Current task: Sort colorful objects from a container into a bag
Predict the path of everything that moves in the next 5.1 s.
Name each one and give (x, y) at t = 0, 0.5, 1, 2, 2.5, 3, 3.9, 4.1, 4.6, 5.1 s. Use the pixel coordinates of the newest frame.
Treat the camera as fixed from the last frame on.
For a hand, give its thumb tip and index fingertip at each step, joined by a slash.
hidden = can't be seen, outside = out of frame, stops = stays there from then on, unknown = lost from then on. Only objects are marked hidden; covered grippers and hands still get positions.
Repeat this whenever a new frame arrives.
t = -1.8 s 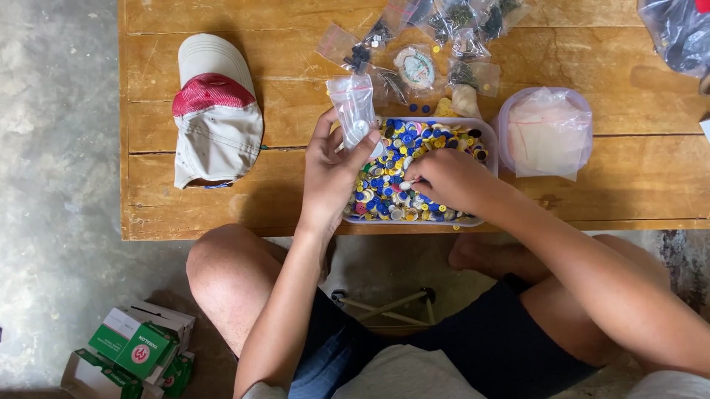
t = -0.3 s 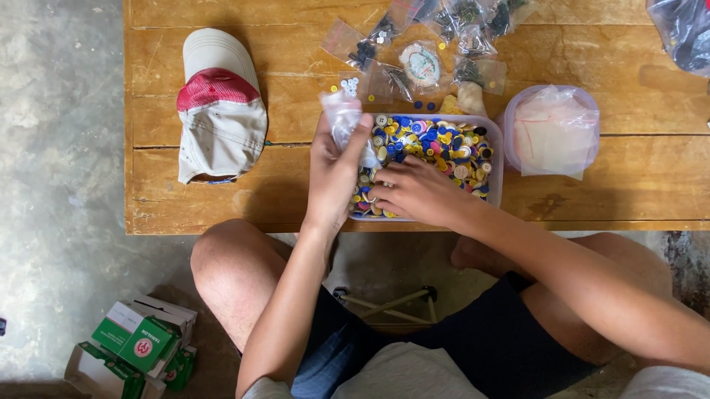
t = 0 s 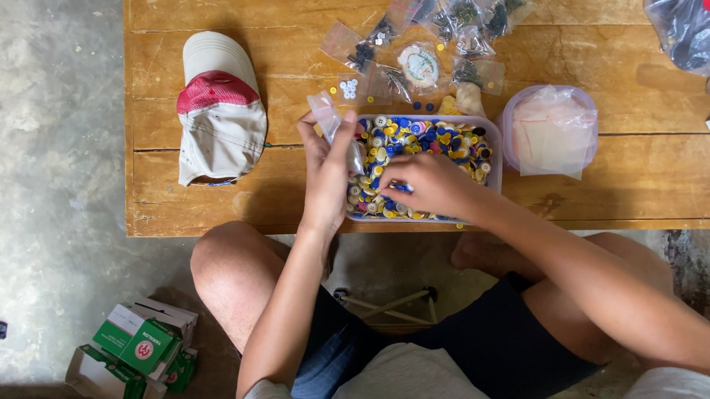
small clear zip bag with white buttons: (336, 130) (404, 139) (379, 143) (334, 126) (342, 129) (342, 130) (346, 120) (346, 124) (350, 116) (352, 104)
left hand: (347, 116)/(331, 110) (401, 162)/(411, 112) (353, 116)/(399, 115) (324, 109)/(339, 106) (329, 110)/(345, 107) (350, 118)/(349, 103) (341, 112)/(349, 107) (332, 111)/(353, 115) (355, 113)/(359, 107) (383, 136)/(363, 103)
right hand: (387, 191)/(381, 189) (434, 119)/(432, 111) (435, 119)/(426, 115) (386, 172)/(374, 158) (415, 170)/(415, 161) (408, 168)/(403, 142) (420, 159)/(415, 145) (416, 170)/(408, 169) (433, 153)/(439, 149) (434, 152)/(405, 142)

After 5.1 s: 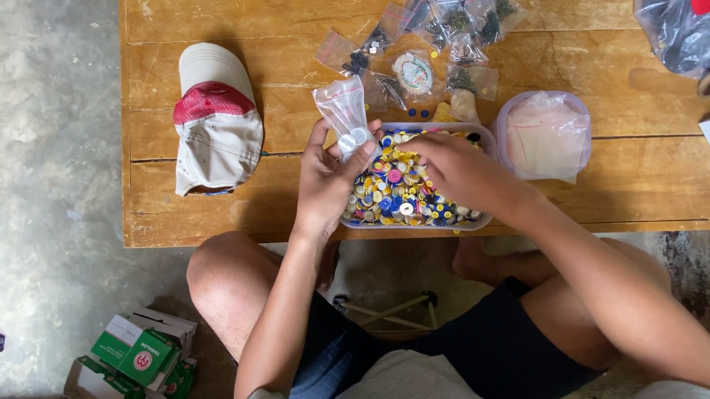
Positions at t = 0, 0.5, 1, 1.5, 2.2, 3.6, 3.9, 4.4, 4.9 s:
small clear zip bag with white buttons: (345, 115) (332, 113) (350, 114) (346, 115) (351, 120) (392, 156) (390, 165) (350, 148) (338, 147)
white button: hidden hidden hidden hidden (417, 178) (408, 157) hidden hidden hidden
left hand: (377, 146)/(356, 113) (359, 135)/(350, 111) (379, 152)/(360, 123) (381, 150)/(362, 135) (380, 149)/(365, 136) (401, 180)/(393, 155) (400, 172)/(399, 158) (362, 139)/(363, 133) (348, 139)/(347, 130)
right hand: (428, 160)/(399, 150) (446, 164)/(440, 157) (408, 206)/(406, 156) (420, 167)/(420, 147) (425, 175)/(415, 175) (415, 149)/(407, 147) (410, 150)/(398, 140) (467, 169)/(469, 171) (430, 181)/(432, 180)

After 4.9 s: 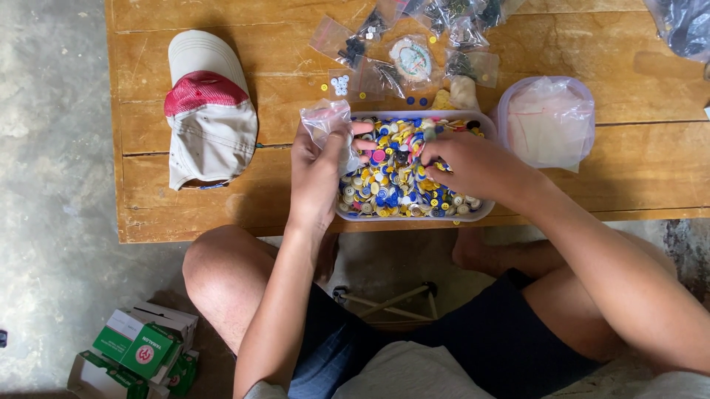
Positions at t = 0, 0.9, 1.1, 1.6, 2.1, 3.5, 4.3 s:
small clear zip bag with white buttons: (333, 134) (334, 133) (352, 143) (393, 170) (385, 173) (393, 148) (346, 128)
white button: hidden hidden (413, 165) (403, 144) hidden hidden hidden
left hand: (343, 125)/(341, 117) (340, 128)/(345, 118) (338, 119)/(369, 123) (395, 146)/(420, 151) (387, 138)/(412, 142) (416, 173)/(407, 137) (332, 119)/(353, 107)
right hand: (429, 169)/(430, 168) (423, 206)/(424, 204) (421, 176)/(416, 165) (409, 149)/(407, 135) (400, 173)/(396, 159) (423, 139)/(394, 133) (389, 199)/(369, 187)

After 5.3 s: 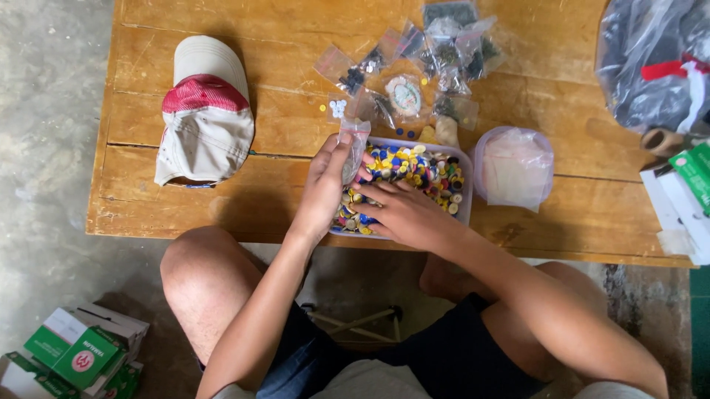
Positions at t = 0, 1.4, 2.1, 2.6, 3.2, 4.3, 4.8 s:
small clear zip bag with white buttons: (354, 147) (390, 137) (378, 132) (378, 133) (354, 115) (401, 174) (426, 168)
left hand: (343, 135)/(365, 143) (392, 140)/(399, 129) (384, 144)/(378, 135) (392, 143)/(397, 116) (347, 106)/(371, 114) (410, 171)/(405, 163) (388, 211)/(375, 176)
right hand: (373, 227)/(355, 209) (386, 196)/(385, 186) (405, 196)/(402, 184) (401, 198)/(398, 189) (372, 215)/(363, 206) (406, 181)/(409, 174) (431, 175)/(442, 175)

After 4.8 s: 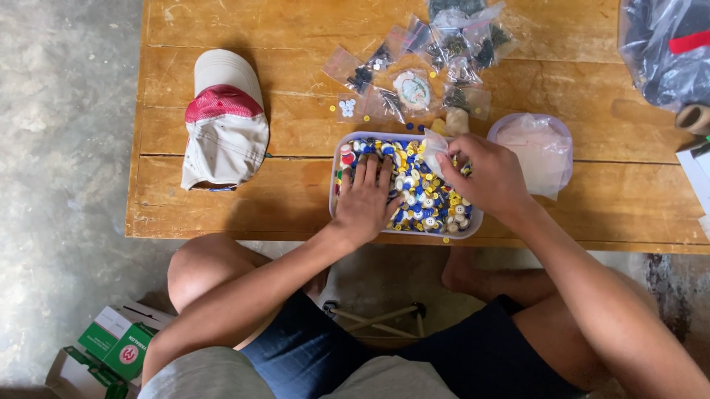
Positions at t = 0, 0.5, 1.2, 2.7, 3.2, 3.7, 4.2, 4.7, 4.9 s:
small clear zip bag with white buttons: (436, 152) (406, 152) (371, 112) (420, 142) (430, 132) (391, 115) (394, 130) (382, 139) (386, 134)
left hand: (400, 198)/(387, 164) (399, 186)/(405, 142) (374, 132)/(368, 125) (424, 168)/(425, 144) (420, 153)/(420, 135) (396, 130)/(400, 129) (405, 129)/(402, 129) (400, 118)/(394, 122) (392, 119)/(392, 112)
right hand: (441, 159)/(452, 157) (417, 162)/(417, 161) (392, 177)/(379, 173) (438, 138)/(438, 131) (445, 141)/(445, 134) (430, 150)/(433, 131) (422, 173)/(422, 155) (420, 176)/(419, 156) (427, 163)/(420, 156)

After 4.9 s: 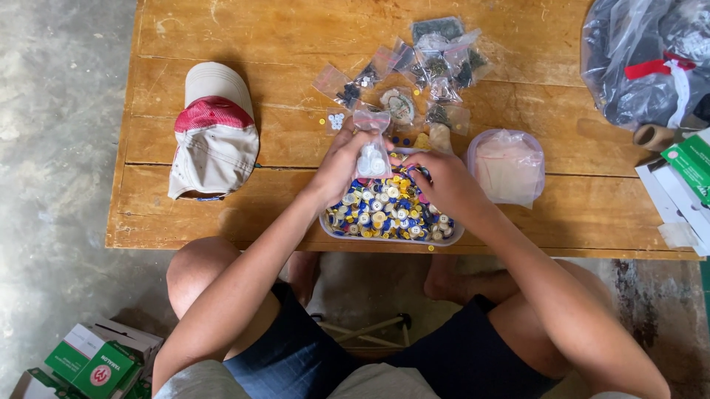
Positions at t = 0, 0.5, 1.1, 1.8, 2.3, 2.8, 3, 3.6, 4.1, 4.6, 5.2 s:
small clear zip bag with white buttons: (373, 144) (370, 137) (380, 140) (379, 143) (371, 139) (376, 139) (371, 133) (374, 132) (380, 133) (378, 138) (402, 140)
left hand: (379, 130)/(379, 123) (379, 122)/(377, 122) (379, 127)/(389, 121) (392, 132)/(393, 120) (383, 125)/(384, 127) (392, 134)/(394, 121) (383, 131)/(385, 118) (359, 110)/(390, 120) (378, 118)/(388, 117) (372, 118)/(387, 122) (417, 153)/(411, 141)
right hand: (411, 172)/(404, 166) (410, 186)/(409, 164) (427, 181)/(425, 163) (398, 192)/(386, 173) (412, 185)/(411, 167) (422, 176)/(412, 161) (429, 183)/(424, 170) (434, 182)/(431, 167) (425, 184)/(421, 173) (411, 199)/(412, 180) (411, 207)/(413, 182)

